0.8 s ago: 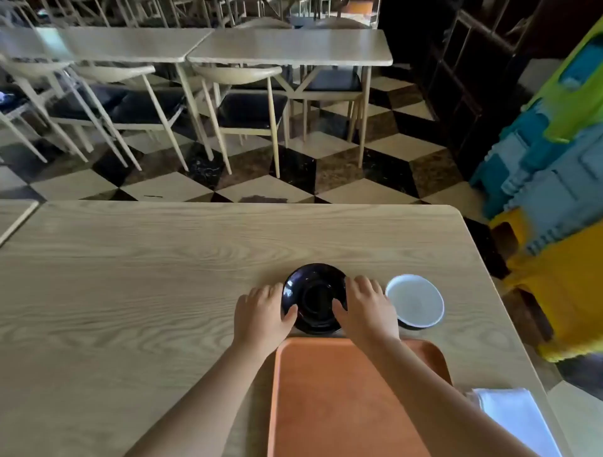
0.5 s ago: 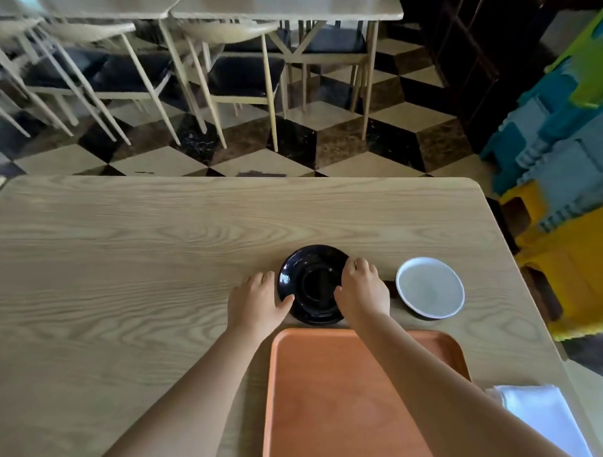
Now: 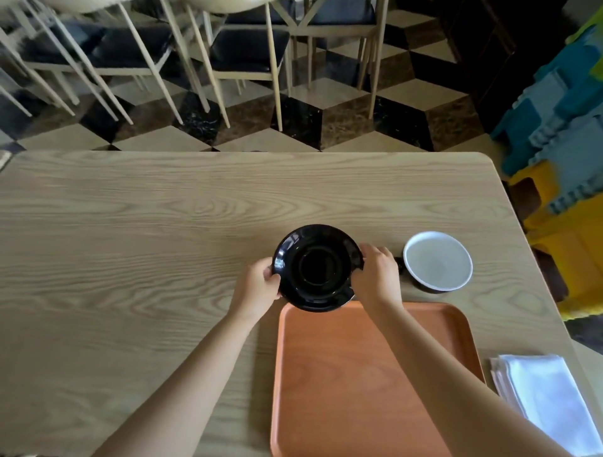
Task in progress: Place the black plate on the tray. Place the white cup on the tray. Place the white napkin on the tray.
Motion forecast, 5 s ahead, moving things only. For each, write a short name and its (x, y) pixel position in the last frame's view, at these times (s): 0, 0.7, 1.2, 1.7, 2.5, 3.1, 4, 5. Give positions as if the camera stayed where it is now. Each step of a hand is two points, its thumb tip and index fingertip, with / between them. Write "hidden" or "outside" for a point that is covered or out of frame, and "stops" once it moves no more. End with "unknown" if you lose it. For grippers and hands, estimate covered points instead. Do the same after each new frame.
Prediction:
black plate: (318, 268) (323, 347) stops
white cup with black handle: (437, 262) (437, 262) (437, 262) (437, 262) (441, 291) (448, 330) stops
folded white napkin: (546, 403) (546, 403) (546, 403) (546, 403) (546, 403) (546, 403) (546, 403) (569, 432)
left hand: (272, 277)/(285, 269) (272, 353)/(290, 337) (271, 340)/(271, 330) (394, 294)/(404, 253) (411, 327)/(404, 308) (415, 363)/(414, 344) (510, 430)/(521, 391) (539, 455)/(512, 410)
right hand: (368, 272)/(357, 257) (372, 353)/(361, 332) (379, 347)/(377, 331) (449, 299)/(455, 253) (466, 334)/(464, 298) (469, 377)/(474, 339) (547, 397)/(558, 372) (598, 435)/outside

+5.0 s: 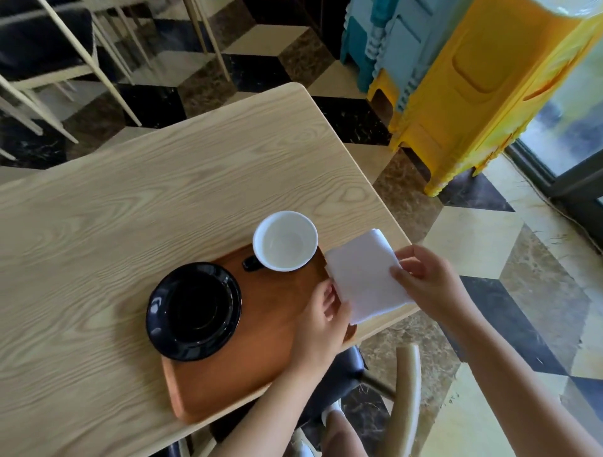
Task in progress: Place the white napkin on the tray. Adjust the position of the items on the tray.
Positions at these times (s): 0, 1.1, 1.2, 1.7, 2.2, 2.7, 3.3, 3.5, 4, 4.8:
black plate: (194, 311) (194, 311) (194, 311) (194, 311) (194, 311) (200, 337) (196, 342) stops
white cup with black handle: (285, 241) (285, 241) (285, 241) (285, 241) (285, 241) (285, 241) (285, 241) (285, 241) (282, 248) (271, 260)
folded white napkin: (367, 276) (307, 316) stops
left hand: (355, 302)/(343, 281) (302, 359)/(301, 322) (302, 357)/(300, 321) (296, 351)/(293, 313) (215, 392)/(203, 354) (219, 428)/(209, 385) (225, 310)/(213, 289) (252, 250)/(239, 241) (254, 257)/(250, 245) (239, 278)/(228, 256)
right hand: (389, 267)/(390, 266) (328, 327)/(320, 300) (330, 323)/(322, 299) (320, 329)/(313, 305) (245, 354)/(235, 328) (250, 381)/(241, 356) (295, 268)/(294, 249) (310, 234)/(310, 213) (312, 240)/(301, 227) (302, 259)/(300, 237)

